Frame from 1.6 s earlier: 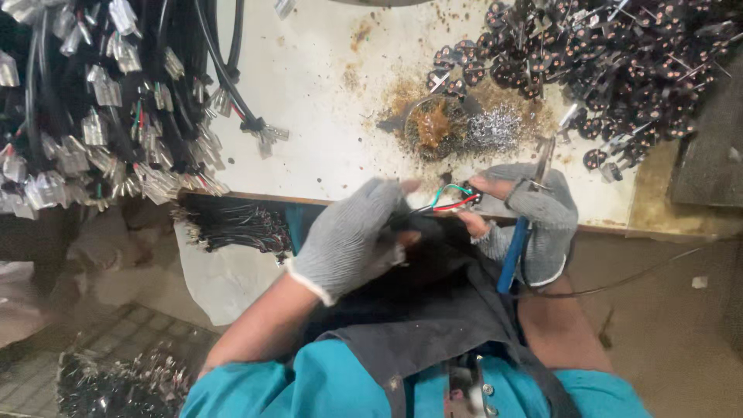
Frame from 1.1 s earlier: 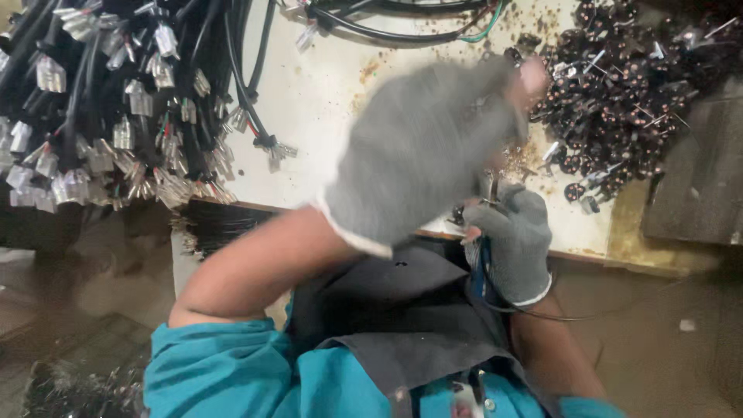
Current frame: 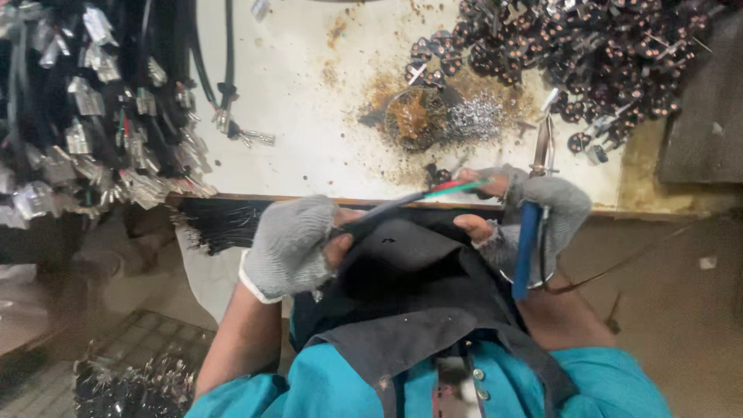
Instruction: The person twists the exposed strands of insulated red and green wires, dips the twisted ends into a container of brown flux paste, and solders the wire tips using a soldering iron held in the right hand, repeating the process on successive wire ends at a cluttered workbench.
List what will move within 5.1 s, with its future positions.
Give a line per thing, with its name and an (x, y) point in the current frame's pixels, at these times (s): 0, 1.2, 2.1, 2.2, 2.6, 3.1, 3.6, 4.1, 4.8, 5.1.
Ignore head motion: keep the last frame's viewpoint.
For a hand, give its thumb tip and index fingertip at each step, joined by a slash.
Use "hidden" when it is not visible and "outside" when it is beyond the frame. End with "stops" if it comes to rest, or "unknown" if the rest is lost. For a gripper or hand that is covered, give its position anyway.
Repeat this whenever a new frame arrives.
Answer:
blue-handled soldering iron: (532, 209) (516, 223) (499, 223) (498, 219) (492, 218) (513, 232) (490, 201) (488, 221) (491, 207) (483, 230)
black cable with red and green wires: (424, 194) (408, 226) (407, 228) (406, 228) (393, 219) (413, 232) (346, 142) (363, 148) (404, 209) (410, 207)
round black connector: (438, 175) (438, 175) (438, 175) (438, 175) (438, 175) (438, 175) (442, 179) (441, 193) (429, 181) (429, 181)
left hand: (343, 236)/(353, 218) (414, 239)/(429, 213) (416, 243)/(406, 227) (418, 242)/(402, 226) (416, 221)/(402, 217) (434, 242)/(422, 230) (375, 147)/(362, 148) (388, 150)/(371, 149) (407, 216)/(410, 204) (408, 222)/(414, 202)
right hand: (451, 210)/(466, 190) (441, 227)/(454, 219) (431, 227)/(441, 222) (435, 224)/(442, 222) (427, 219)/(428, 218) (442, 237)/(453, 235) (456, 185)/(466, 181) (449, 214)/(458, 210) (427, 213)/(449, 181) (450, 253)/(464, 207)

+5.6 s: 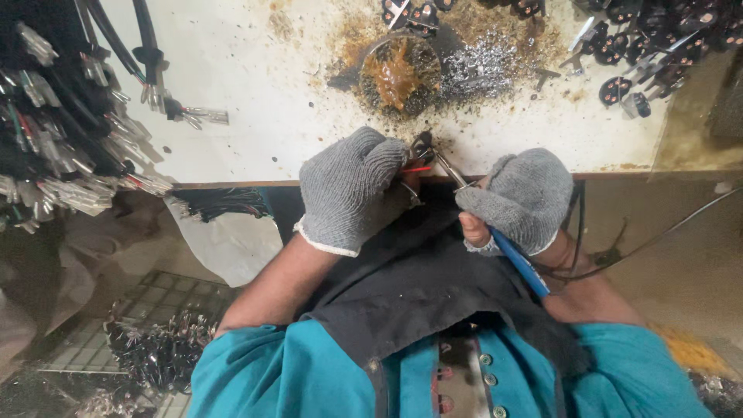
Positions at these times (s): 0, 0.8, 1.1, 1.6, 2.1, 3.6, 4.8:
blue-handled soldering iron: (484, 215) (481, 213) (487, 212) (484, 213) (482, 210) (518, 167) (529, 180)
black cable with red and green wires: (409, 170) (415, 166) (416, 161) (419, 168) (417, 159) (408, 175) (421, 182)
left hand: (410, 188)/(403, 162) (413, 181)/(408, 157) (415, 182)/(406, 158) (416, 186)/(407, 160) (413, 168)/(409, 152) (423, 183)/(415, 176) (438, 199)/(429, 188)
right hand: (460, 212)/(458, 199) (461, 213)/(467, 207) (465, 209)/(464, 194) (468, 216)/(459, 202) (463, 205)/(455, 193) (445, 192)/(455, 166) (455, 190)/(461, 184)

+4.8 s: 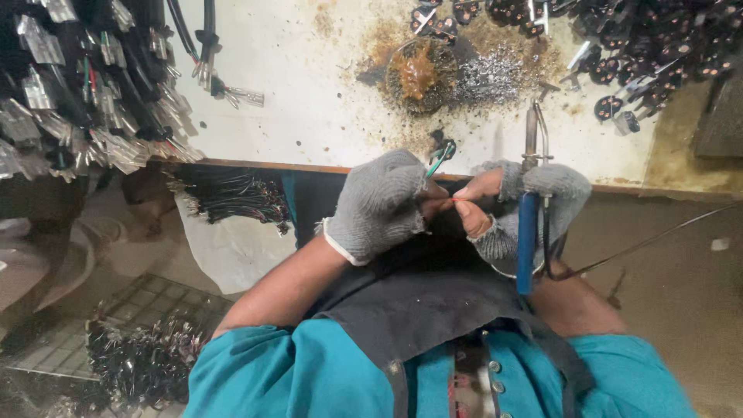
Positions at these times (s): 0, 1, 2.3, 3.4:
blue-handled soldering iron: (529, 197) (547, 182) (486, 186) (475, 190)
black cable with red and green wires: (427, 192) (361, 108) (415, 176) (420, 171)
round black connector: (445, 150) (376, 60) (431, 163) (429, 162)
left hand: (443, 208)/(435, 196) (392, 111)/(376, 114) (409, 192)/(409, 168) (417, 178)/(416, 166)
right hand: (459, 202)/(465, 198) (477, 167)/(486, 168) (441, 173)/(458, 164) (434, 186)/(442, 160)

